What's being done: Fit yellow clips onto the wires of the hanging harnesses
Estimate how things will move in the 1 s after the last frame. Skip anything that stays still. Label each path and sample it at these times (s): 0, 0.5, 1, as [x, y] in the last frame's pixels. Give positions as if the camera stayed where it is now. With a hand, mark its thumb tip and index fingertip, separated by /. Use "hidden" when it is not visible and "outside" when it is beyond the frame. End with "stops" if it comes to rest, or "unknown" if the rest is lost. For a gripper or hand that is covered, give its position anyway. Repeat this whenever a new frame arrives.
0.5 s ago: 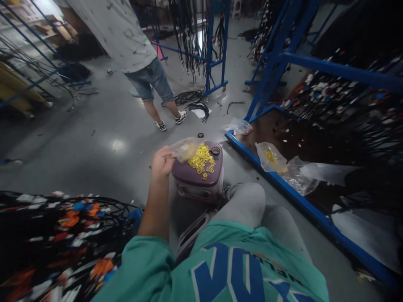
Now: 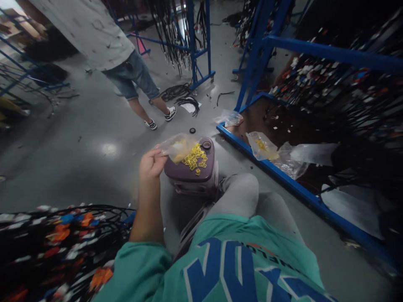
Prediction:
small clear plastic bag of yellow parts: [177, 148] [244, 165] [274, 172]
left hand: [162, 151]/[159, 141] [227, 158]/[224, 150] [270, 165]/[263, 153]

